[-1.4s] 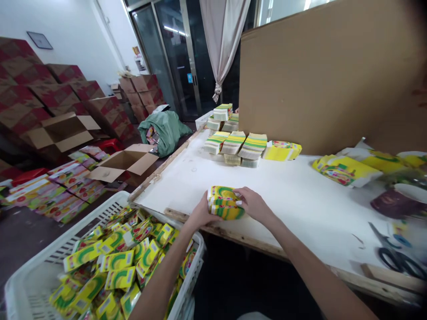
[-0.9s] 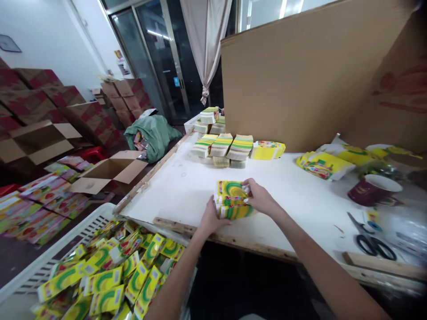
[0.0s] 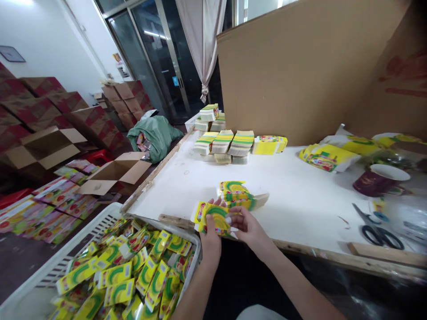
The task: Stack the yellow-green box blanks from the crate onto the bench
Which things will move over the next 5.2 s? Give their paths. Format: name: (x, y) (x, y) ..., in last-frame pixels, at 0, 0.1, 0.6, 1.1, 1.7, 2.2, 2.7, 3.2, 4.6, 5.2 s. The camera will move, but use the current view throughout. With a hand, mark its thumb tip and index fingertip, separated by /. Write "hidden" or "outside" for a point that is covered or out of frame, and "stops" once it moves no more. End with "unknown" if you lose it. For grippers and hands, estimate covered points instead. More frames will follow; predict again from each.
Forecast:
yellow-green box blank: (213, 218) (213, 217) (217, 223) (226, 227) (232, 231) (226, 237) (226, 235) (192, 234) hidden hidden
left hand: (210, 212)/(212, 201) (206, 211)/(210, 201) (217, 221)/(217, 216) (215, 217)/(217, 223) (242, 250)/(227, 219) (235, 249)/(224, 220) (229, 246)/(224, 223) (198, 244)/(192, 223) (236, 209)/(235, 182) (224, 202)/(208, 190)
right hand: (231, 233)/(232, 214) (231, 236)/(229, 211) (225, 242)/(224, 226) (234, 224)/(230, 225) (241, 224)/(245, 198) (230, 245)/(220, 222) (239, 239)/(225, 234) (240, 212)/(235, 196) (249, 192)/(239, 186) (245, 200)/(244, 188)

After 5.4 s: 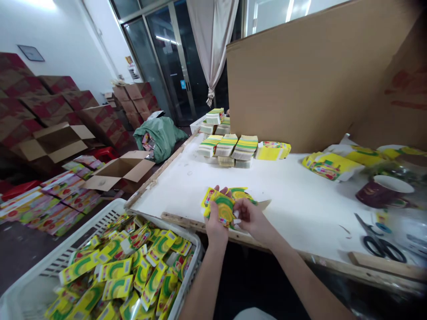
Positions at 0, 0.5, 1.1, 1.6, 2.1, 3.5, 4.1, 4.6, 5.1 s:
yellow-green box blank: (220, 206) (224, 218) (218, 219) (223, 219) (221, 225) (244, 230) (230, 234) (231, 232) hidden
left hand: (214, 202)/(218, 190) (228, 220)/(231, 207) (210, 215)/(213, 204) (214, 214)/(219, 207) (215, 215)/(218, 215) (242, 249)/(243, 226) (230, 247)/(231, 226) (230, 248)/(227, 214) (182, 246)/(175, 229)
right hand: (234, 223)/(237, 212) (231, 232)/(237, 221) (236, 241)/(232, 212) (236, 238)/(234, 212) (231, 245)/(223, 225) (241, 230)/(236, 206) (244, 244)/(225, 225) (238, 245)/(226, 239) (257, 200)/(246, 192)

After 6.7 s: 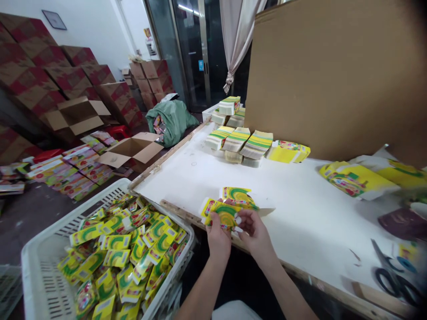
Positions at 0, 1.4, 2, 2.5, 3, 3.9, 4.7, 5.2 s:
yellow-green box blank: (222, 213) (234, 222) (240, 265) hidden hidden (231, 241) (214, 238) (231, 233)
right hand: (236, 231)/(240, 216) (244, 230)/(236, 218) (231, 243)/(227, 232) (230, 272)/(224, 254) (239, 252)/(232, 242) (239, 251)/(230, 234) (223, 259)/(221, 240) (248, 239)/(239, 234)

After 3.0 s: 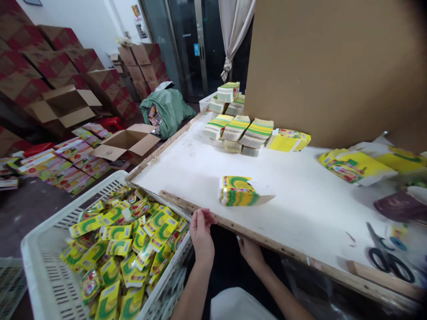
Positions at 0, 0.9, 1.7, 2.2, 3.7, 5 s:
yellow-green box blank: hidden (232, 227) (215, 224) (231, 219) (239, 224) hidden
left hand: (201, 211)/(207, 212) (238, 227)/(222, 206) (212, 220)/(218, 213) (222, 216)/(223, 212) (239, 240)/(237, 215) (176, 240)/(174, 222)
right hand: (239, 237)/(232, 229) (240, 236)/(231, 221) (224, 244)/(222, 226) (249, 225)/(240, 220) (248, 230)/(239, 214) (256, 191)/(248, 180)

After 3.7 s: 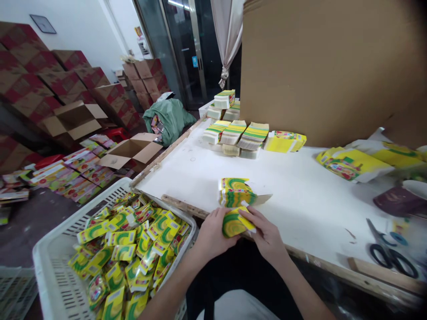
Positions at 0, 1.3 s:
left hand: (238, 238)/(234, 214) (178, 241)/(175, 224)
right hand: (245, 228)/(236, 213) (253, 191)/(245, 181)

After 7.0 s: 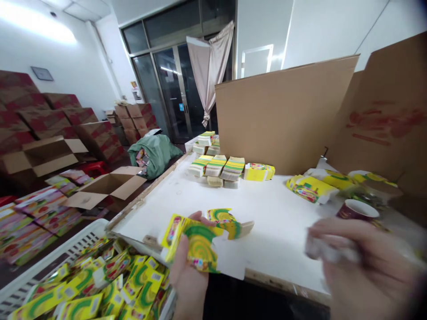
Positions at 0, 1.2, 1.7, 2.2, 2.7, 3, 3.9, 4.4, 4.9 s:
yellow-green box blank: (199, 245) (206, 238) (213, 243) (209, 244) (213, 243) (209, 251) (227, 234) (234, 232) (230, 250)
left hand: (184, 235)/(195, 217) (200, 234)/(207, 228) (215, 243)/(221, 236) (208, 233)/(212, 232) (211, 238)/(216, 235) (211, 239)/(213, 240) (206, 235)/(198, 224) (240, 259)/(226, 226) (230, 272)/(228, 241)
right hand: (291, 250)/(285, 244) (217, 258)/(221, 250) (221, 265)/(224, 260) (217, 266)/(218, 261) (219, 266)/(219, 262) (217, 270)/(220, 258) (241, 244)/(231, 236) (241, 233)/(245, 212) (226, 252)/(223, 230)

